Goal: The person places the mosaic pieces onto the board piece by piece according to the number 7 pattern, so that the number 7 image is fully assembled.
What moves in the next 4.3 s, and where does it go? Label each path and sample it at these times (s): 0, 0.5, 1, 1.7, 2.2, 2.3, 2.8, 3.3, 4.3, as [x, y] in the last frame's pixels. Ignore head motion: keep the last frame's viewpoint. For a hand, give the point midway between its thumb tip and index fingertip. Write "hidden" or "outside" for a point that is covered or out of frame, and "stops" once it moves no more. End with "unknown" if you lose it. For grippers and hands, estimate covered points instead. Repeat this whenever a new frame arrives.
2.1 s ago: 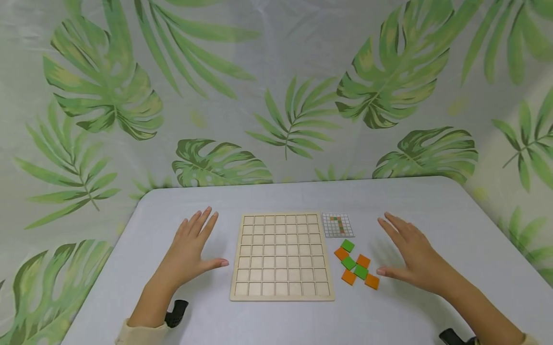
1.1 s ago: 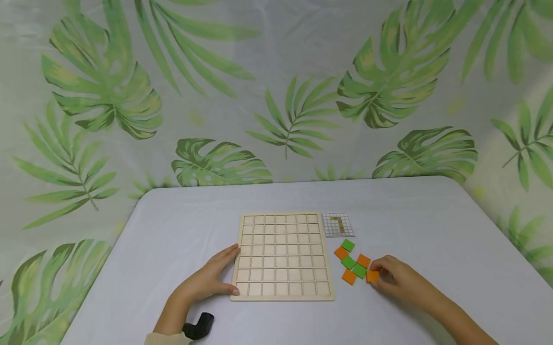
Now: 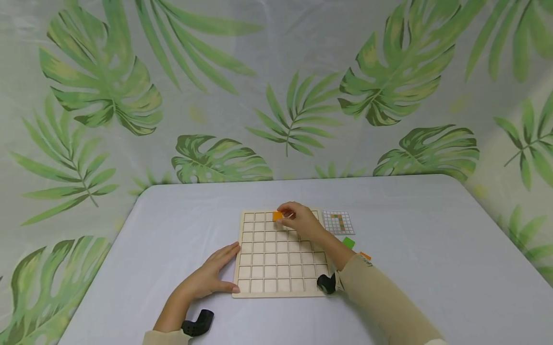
orange square tile: [278, 216] [272, 224] stops
green square tile: [349, 242] [349, 242] [349, 242] [349, 242] [350, 245] [352, 245] [336, 226] [293, 210] [281, 225]
right hand: [282, 215] [275, 223] [277, 219] [338, 226] [351, 244] [352, 245] [336, 227] [297, 209] [284, 224]

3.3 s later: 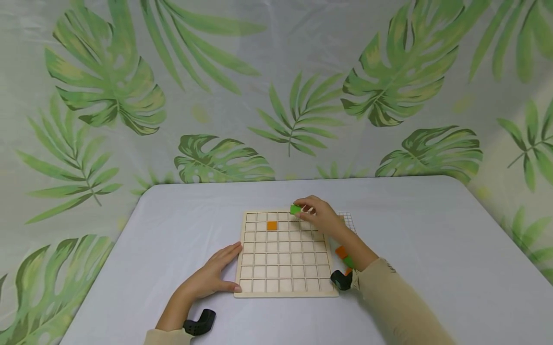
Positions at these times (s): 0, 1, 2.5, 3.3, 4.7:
green square tile: [296, 210] [283, 226] stops
orange square tile: [341, 252] hidden [340, 249] [335, 235] [294, 225]
right hand: [299, 209] [286, 225] [342, 247] [337, 235] [298, 220]

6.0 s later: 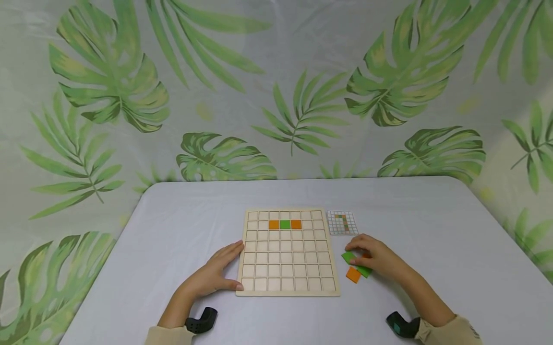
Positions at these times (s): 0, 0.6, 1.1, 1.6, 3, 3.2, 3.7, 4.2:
green square tile: [349, 257] [342, 248] [312, 234] [299, 234] stops
orange square tile: [353, 275] [353, 275] [353, 275] [353, 275] [353, 275] [354, 275] [349, 268] [322, 245]
right hand: [350, 256] [345, 247] [317, 233] [302, 231] [350, 264] [353, 271] [348, 268] [322, 245]

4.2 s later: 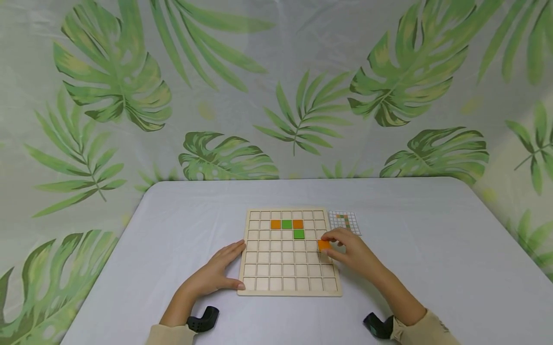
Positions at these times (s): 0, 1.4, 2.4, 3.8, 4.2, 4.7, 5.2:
orange square tile: [324, 245] [299, 246] stops
green square tile: [367, 270] [367, 270] [367, 273] [306, 250] [300, 256] stops
right hand: [324, 245] [302, 243] [365, 271] [307, 250] [302, 257] [308, 249] [352, 247]

